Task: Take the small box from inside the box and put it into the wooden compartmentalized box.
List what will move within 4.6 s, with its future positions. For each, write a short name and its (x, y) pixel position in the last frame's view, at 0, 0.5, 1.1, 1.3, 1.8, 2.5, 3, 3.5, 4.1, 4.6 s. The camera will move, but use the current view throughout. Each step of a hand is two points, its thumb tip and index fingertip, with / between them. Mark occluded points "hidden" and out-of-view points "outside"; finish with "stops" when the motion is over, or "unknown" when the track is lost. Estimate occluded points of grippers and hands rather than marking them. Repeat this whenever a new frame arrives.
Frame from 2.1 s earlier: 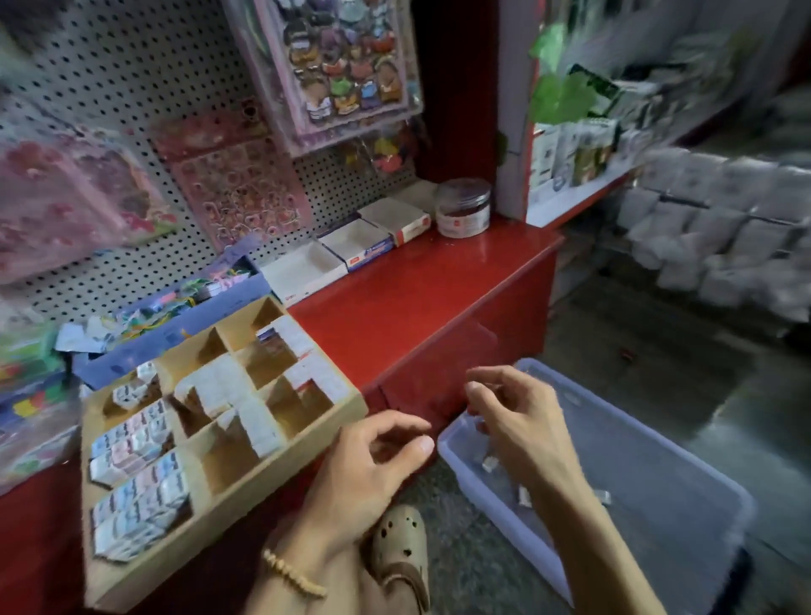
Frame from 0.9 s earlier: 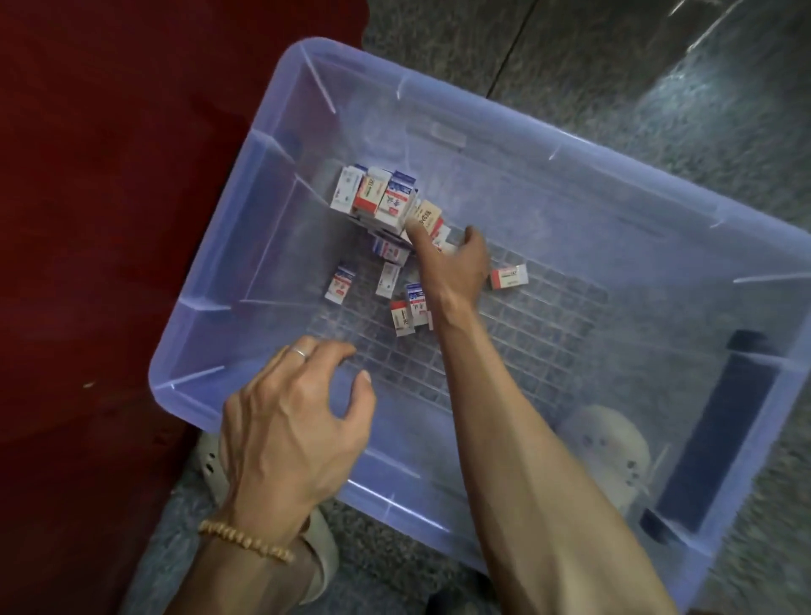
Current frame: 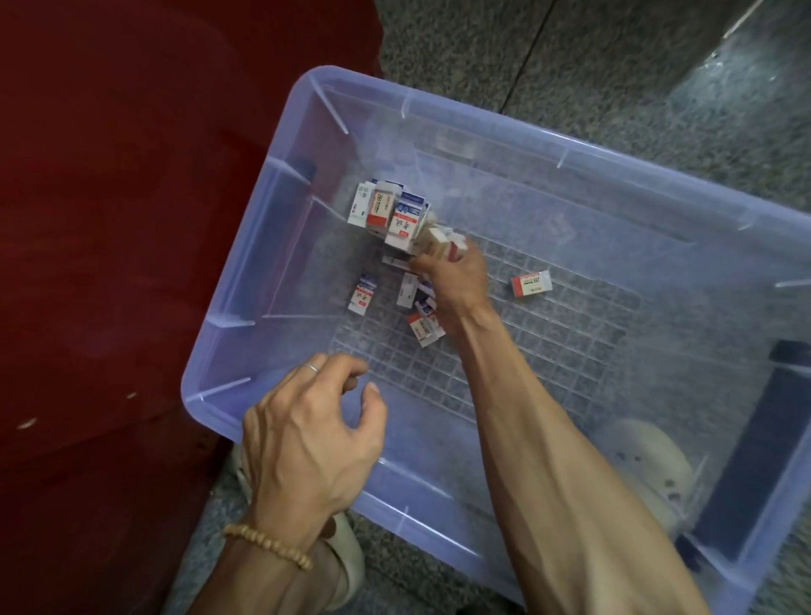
beige boxed eraser: (435, 240) (471, 361) hidden hidden hidden hidden hidden hidden hidden hidden
blue and white boxed eraser: hidden (462, 404) outside hidden hidden hidden hidden hidden hidden hidden
right hand: (407, 266)/(428, 243) (425, 388)/(419, 329) unknown

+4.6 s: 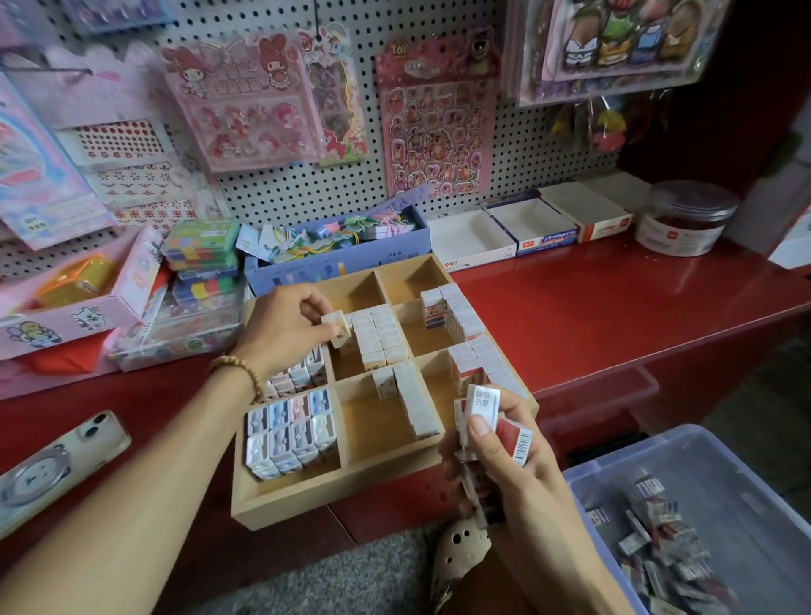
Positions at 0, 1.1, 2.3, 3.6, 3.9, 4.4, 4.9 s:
white boxed eraser: (482, 408) (454, 423) (374, 360) hidden hidden hidden hidden
red and white boxed eraser: (513, 440) (502, 454) (522, 457) (472, 365) hidden hidden hidden
red and white boxed eraser: hidden (475, 441) (476, 428) (543, 427) (524, 435) (476, 384) (483, 388)
blue and white boxed eraser: (479, 495) hidden (496, 513) (563, 495) (561, 507) (551, 462) (550, 441)
left hand: (342, 332)/(332, 320) (471, 413)/(471, 408) (388, 366)/(388, 353) (481, 368)/(477, 358) (528, 427)/(534, 416) (485, 384)/(488, 371) (495, 368)/(491, 371)
right hand: (466, 422)/(460, 406) (436, 443)/(441, 435) (473, 437)/(460, 411) (534, 427)/(532, 413) (529, 431)/(518, 414) (535, 451)/(556, 411) (553, 441)/(558, 426)

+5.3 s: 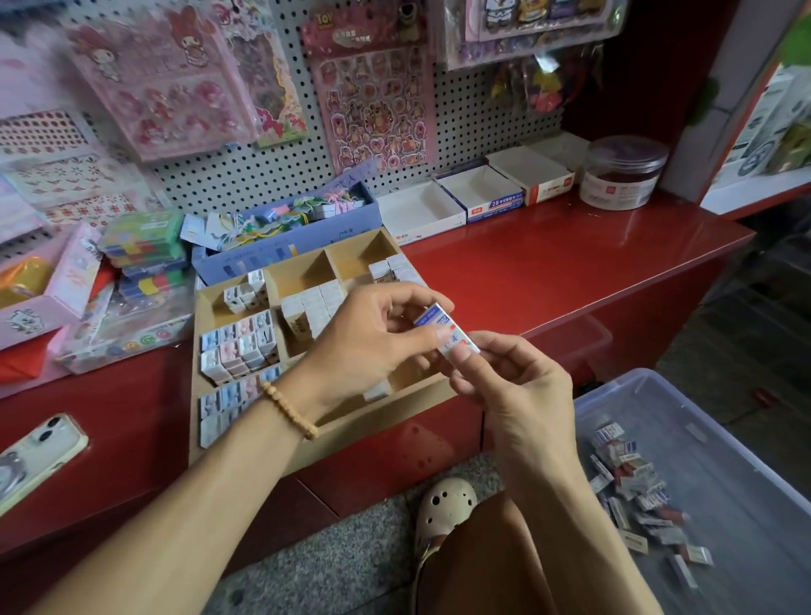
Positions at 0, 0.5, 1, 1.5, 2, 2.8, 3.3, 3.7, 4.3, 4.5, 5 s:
blue and white boxed eraser: (446, 334) (378, 273) (385, 273) (385, 277) stops
left hand: (445, 331)/(449, 313) (384, 272)/(389, 262) (386, 271)/(389, 254) (412, 272)/(411, 265) (640, 476)/(645, 463) (624, 503)/(612, 490) (616, 491)/(607, 482) (611, 489)/(605, 483) stops
right hand: (456, 349)/(461, 341) (483, 324)/(476, 315) (499, 326)/(491, 315) (535, 335)/(527, 319) (708, 417)/(698, 402) (646, 483)/(661, 489) (621, 467)/(644, 477) (605, 456)/(636, 466) (595, 459)/(629, 458) (605, 470)/(624, 466) (607, 456)/(625, 459)

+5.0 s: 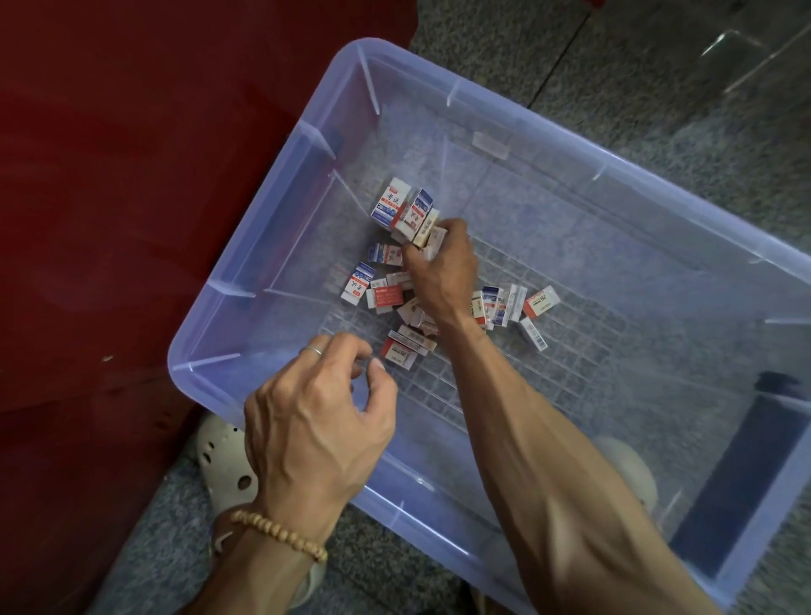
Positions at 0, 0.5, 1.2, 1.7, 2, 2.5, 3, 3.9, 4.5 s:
white boxed eraser: hidden (449, 356) outside hidden hidden hidden hidden hidden hidden
left hand: (371, 360)/(368, 363) (391, 347)/(383, 353) unknown
right hand: (405, 242)/(432, 229) (430, 285)/(428, 285) outside unknown

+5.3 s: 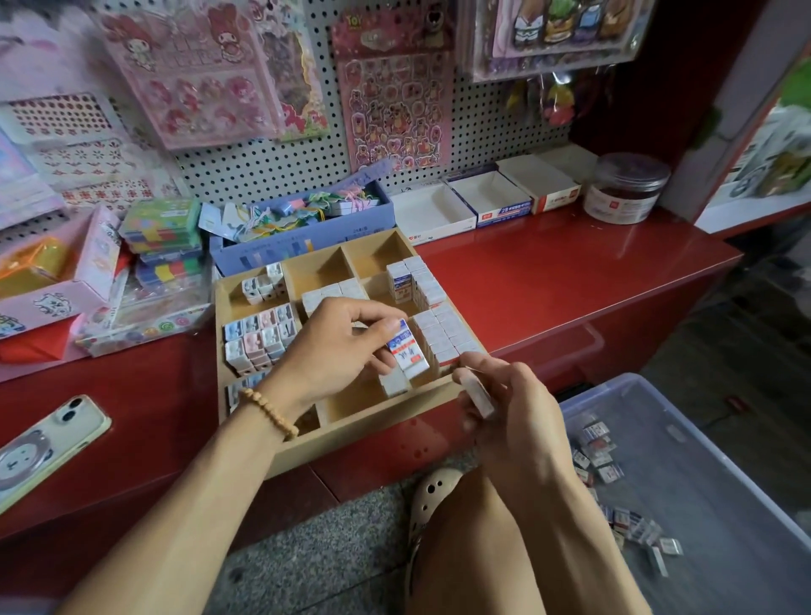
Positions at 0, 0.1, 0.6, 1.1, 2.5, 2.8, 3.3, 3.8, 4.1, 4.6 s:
blue and white boxed eraser: (404, 347) (403, 322) (405, 273) (403, 278) stops
white boxed eraser: (475, 392) (483, 385) (495, 354) (482, 346) (365, 362) (361, 362) (375, 372) hidden hidden hidden
bunch of boxed erasers: hidden hidden hidden hidden hidden hidden hidden hidden (692, 524) (630, 520)
left hand: (393, 321)/(405, 320) (394, 299)/(401, 295) (403, 264)/(405, 266) (407, 282)/(407, 263) (366, 369)/(374, 354) (376, 370)/(372, 350) (544, 444)/(543, 427) (670, 576)/(673, 567) (643, 523)/(645, 515) (611, 505)/(591, 493)
right hand: (476, 377)/(452, 360) (477, 388)/(464, 350) (486, 347)/(492, 343) (479, 358)/(486, 357) (527, 382)/(517, 375) (519, 382)/(510, 378) (631, 427)/(623, 414) (740, 543)/(737, 537) (666, 532)/(660, 526) (623, 507)/(658, 520)

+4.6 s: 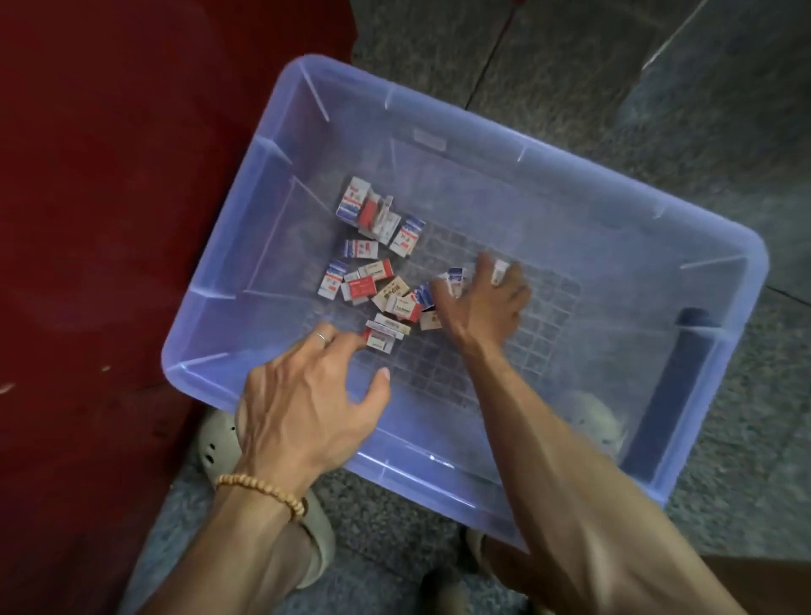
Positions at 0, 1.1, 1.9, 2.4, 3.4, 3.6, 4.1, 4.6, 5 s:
bunch of boxed erasers: (454, 284) (340, 305) (433, 332) hidden hidden hidden hidden hidden hidden
left hand: (384, 370)/(363, 353) (372, 362)/(356, 352) (359, 365)/(357, 332) unknown
right hand: (437, 279)/(482, 255) (328, 328)/(346, 293) (389, 333)/(403, 312) unknown

